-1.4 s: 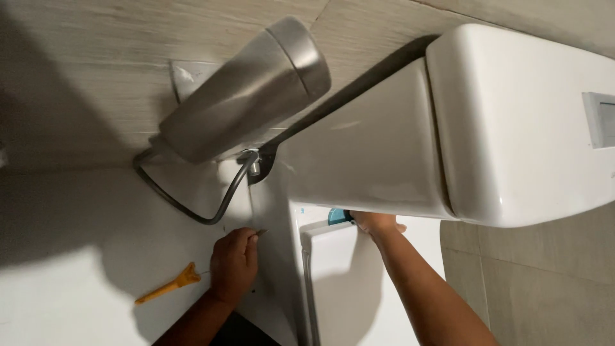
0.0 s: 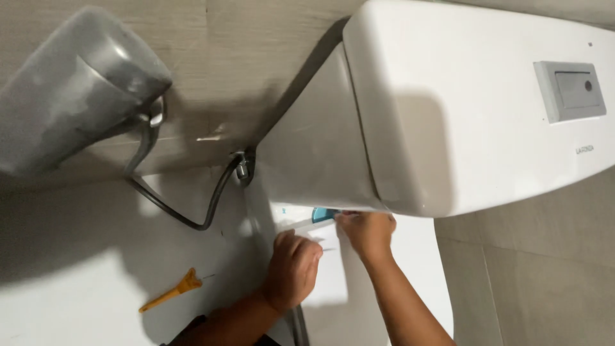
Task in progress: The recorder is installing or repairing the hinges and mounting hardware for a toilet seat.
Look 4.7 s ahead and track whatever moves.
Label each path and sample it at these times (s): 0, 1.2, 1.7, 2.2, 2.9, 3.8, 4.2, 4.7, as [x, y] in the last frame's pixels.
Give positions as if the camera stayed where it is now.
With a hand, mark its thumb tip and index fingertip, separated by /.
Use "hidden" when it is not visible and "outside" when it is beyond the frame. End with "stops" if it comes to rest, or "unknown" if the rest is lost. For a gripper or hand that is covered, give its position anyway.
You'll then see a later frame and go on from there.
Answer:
small metal utility blade: [322, 250] [263, 229] [267, 226] [264, 226] [263, 227] [258, 224] stops
left hand: [317, 251]/[319, 251] [257, 230]/[258, 228] [260, 228]/[261, 227] [259, 228]/[258, 228] [257, 229]/[257, 228] [251, 227]/[251, 225] stops
right hand: [340, 216]/[344, 211] [353, 201]/[353, 200] [350, 204]/[353, 204] [349, 207]/[350, 212] [349, 207]/[353, 207] [358, 202]/[357, 207] [353, 210]/[359, 207] [356, 206]/[357, 208]

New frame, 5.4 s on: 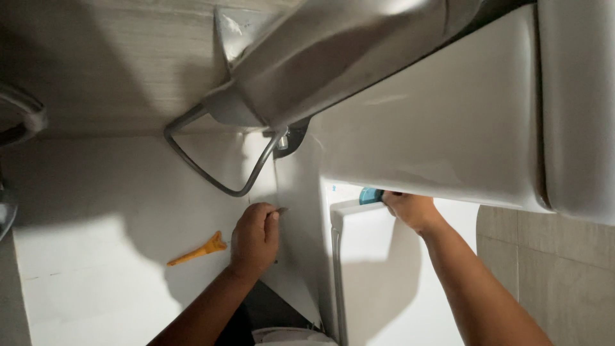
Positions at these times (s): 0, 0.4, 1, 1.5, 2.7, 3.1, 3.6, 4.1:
right hand: [385, 193]/[388, 201] [382, 197]/[386, 198] [384, 189]/[388, 195] [391, 191]/[390, 197] [387, 185]/[392, 185] [387, 189]/[387, 191] stops

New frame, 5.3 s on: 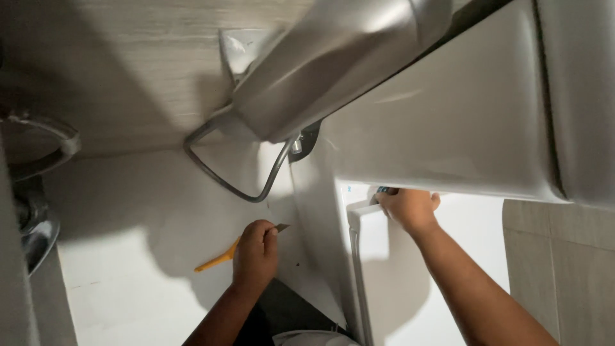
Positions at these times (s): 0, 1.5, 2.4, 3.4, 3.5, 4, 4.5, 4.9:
small metal utility blade: [281, 228] [266, 231] [274, 230] [362, 192] [361, 194] [369, 194] [368, 195] [383, 193]
left hand: [274, 229]/[272, 228] [259, 233]/[259, 233] [267, 233]/[267, 234] [345, 195]/[346, 201] [348, 197]/[347, 203] [354, 200]/[355, 200] [353, 203]/[355, 204] [364, 202]/[370, 195]
right hand: [382, 195]/[385, 196] [399, 184]/[398, 190] [380, 187]/[381, 198] [400, 185]/[396, 186] [401, 186]/[397, 188] [402, 188]/[397, 190] [400, 192]/[396, 194] [397, 202]/[411, 184]

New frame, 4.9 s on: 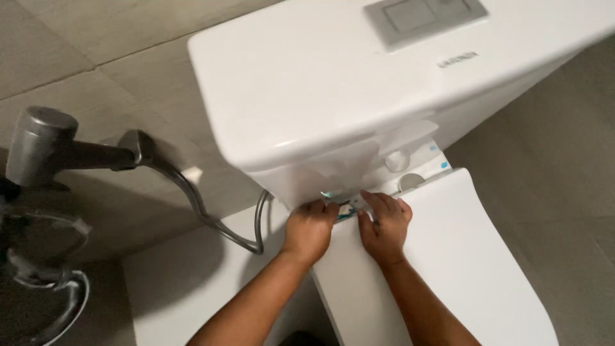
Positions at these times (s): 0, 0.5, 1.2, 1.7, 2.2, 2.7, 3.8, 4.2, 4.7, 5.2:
small metal utility blade: [341, 206] [329, 209] [326, 213] [328, 209] [327, 207] [329, 209] [329, 208] [332, 206] stops
left hand: [324, 217]/[329, 210] [314, 219]/[316, 219] [308, 221]/[310, 219] [313, 218]/[316, 215] [308, 216]/[311, 214] [310, 217]/[313, 217] [313, 217]/[315, 217] [314, 217]/[316, 216] [316, 217]/[318, 217] [316, 213]/[320, 212]
right hand: [360, 211]/[365, 191] [362, 208]/[358, 204] [360, 206]/[355, 203] stops

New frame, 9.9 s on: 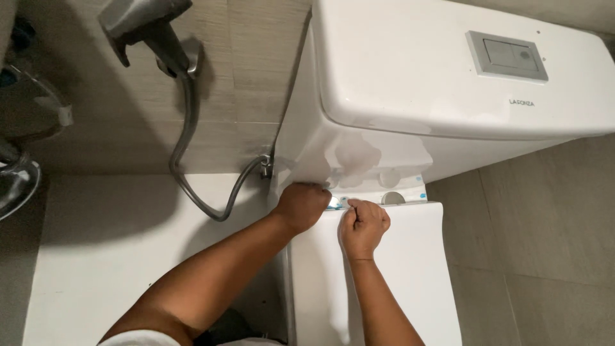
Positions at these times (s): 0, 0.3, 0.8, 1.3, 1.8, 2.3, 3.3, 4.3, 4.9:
small metal utility blade: [332, 203] [333, 201] [330, 193] [359, 232] [373, 253] [372, 255] [371, 253] [380, 256] [373, 258]
left hand: [319, 201]/[316, 204] [319, 201]/[316, 204] [322, 201]/[318, 205] [353, 252]/[352, 251] [323, 201]/[320, 204] [315, 201]/[320, 202] [319, 218]/[314, 198] [331, 199]/[318, 200] [314, 206]/[297, 206]
right hand: [353, 209]/[348, 205] [350, 202]/[348, 197] [353, 199]/[355, 195] [361, 234]/[357, 221] [377, 252]/[381, 245] [373, 252]/[379, 244] [373, 249]/[376, 240] [384, 253]/[384, 242] [377, 255]/[381, 247]

